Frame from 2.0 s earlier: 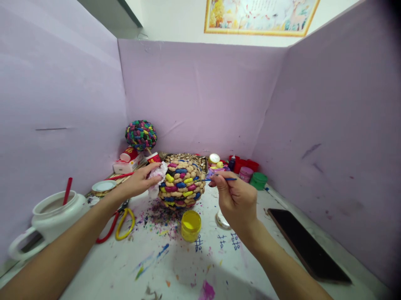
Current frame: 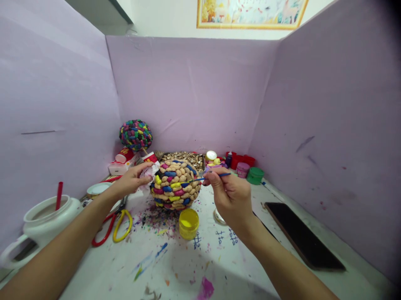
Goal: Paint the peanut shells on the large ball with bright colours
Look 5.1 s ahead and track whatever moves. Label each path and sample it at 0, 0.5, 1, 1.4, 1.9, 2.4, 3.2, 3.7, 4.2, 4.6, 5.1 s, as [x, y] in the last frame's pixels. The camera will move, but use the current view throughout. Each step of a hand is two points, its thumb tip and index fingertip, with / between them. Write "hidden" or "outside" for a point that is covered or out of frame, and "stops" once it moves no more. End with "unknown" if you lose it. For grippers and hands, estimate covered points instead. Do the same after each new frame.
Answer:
thin blue paintbrush: [208, 178] [211, 175] [207, 178] [206, 179] [207, 178] [207, 178] [224, 167] [202, 175] [203, 179] [204, 182] [205, 188]
right hand: [210, 173]/[204, 182] [213, 171]/[208, 180] [210, 174]/[203, 181] [209, 175]/[201, 180] [209, 174]/[202, 179] [209, 175]/[202, 179] [227, 168]/[217, 163] [188, 193]/[199, 167] [188, 193]/[196, 172] [194, 192]/[194, 178] [208, 174]/[212, 192]

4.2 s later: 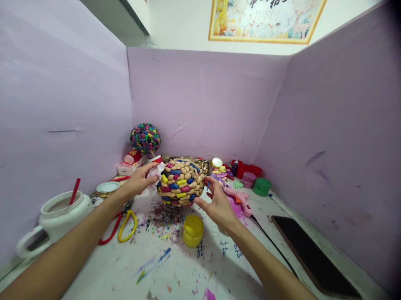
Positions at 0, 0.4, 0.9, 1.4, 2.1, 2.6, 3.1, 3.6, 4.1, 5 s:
thin blue paintbrush: [212, 186] [213, 189] [216, 195] [200, 212] [211, 200] [218, 181] [214, 181] [216, 180] stops
crumpled white tissue: [156, 175] [155, 175] [162, 178] [163, 178] stops
right hand: [195, 199]/[204, 178] [201, 198]/[202, 184] [220, 182]/[222, 200] [201, 201]/[211, 217] [211, 188]/[215, 203] [221, 180]/[213, 181] [217, 181]/[208, 182] [221, 178]/[214, 181] stops

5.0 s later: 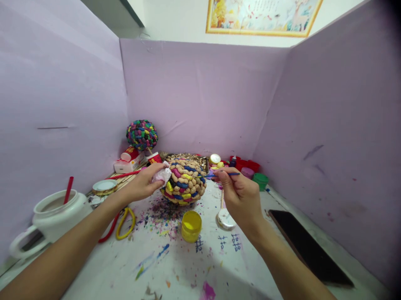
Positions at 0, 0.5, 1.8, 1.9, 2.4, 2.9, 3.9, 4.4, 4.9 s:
thin blue paintbrush: [216, 176] [217, 175] [197, 214] [203, 204] [219, 173] [218, 175] stops
right hand: [220, 173]/[214, 175] [221, 173]/[215, 175] [197, 205]/[205, 221] [200, 196]/[207, 212] [225, 170]/[219, 173] [221, 171]/[216, 173] [223, 170]/[217, 173] [223, 171]/[218, 173] [220, 173]/[214, 176]

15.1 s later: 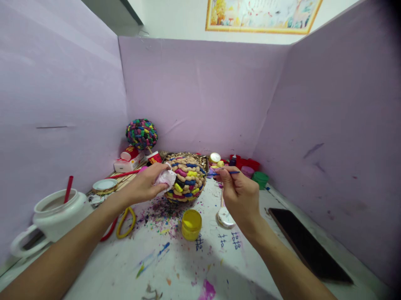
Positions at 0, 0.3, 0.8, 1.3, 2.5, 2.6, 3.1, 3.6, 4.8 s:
thin blue paintbrush: [216, 173] [219, 173] [217, 173] [223, 171] [212, 181] [210, 181] [211, 182] [208, 185] [213, 181]
crumpled white tissue: [167, 178] [167, 178] [167, 178] [161, 175] stops
left hand: [168, 184]/[172, 169] [168, 184]/[171, 169] [168, 184]/[171, 169] [160, 180]/[165, 167] [154, 177]/[163, 164] stops
right hand: [222, 171]/[216, 174] [223, 170]/[218, 171] [223, 170]/[218, 172] [227, 168]/[221, 171] [216, 179]/[206, 182] [215, 181]/[204, 183] [215, 181]/[205, 184] [211, 184]/[200, 185] [216, 179]/[207, 183]

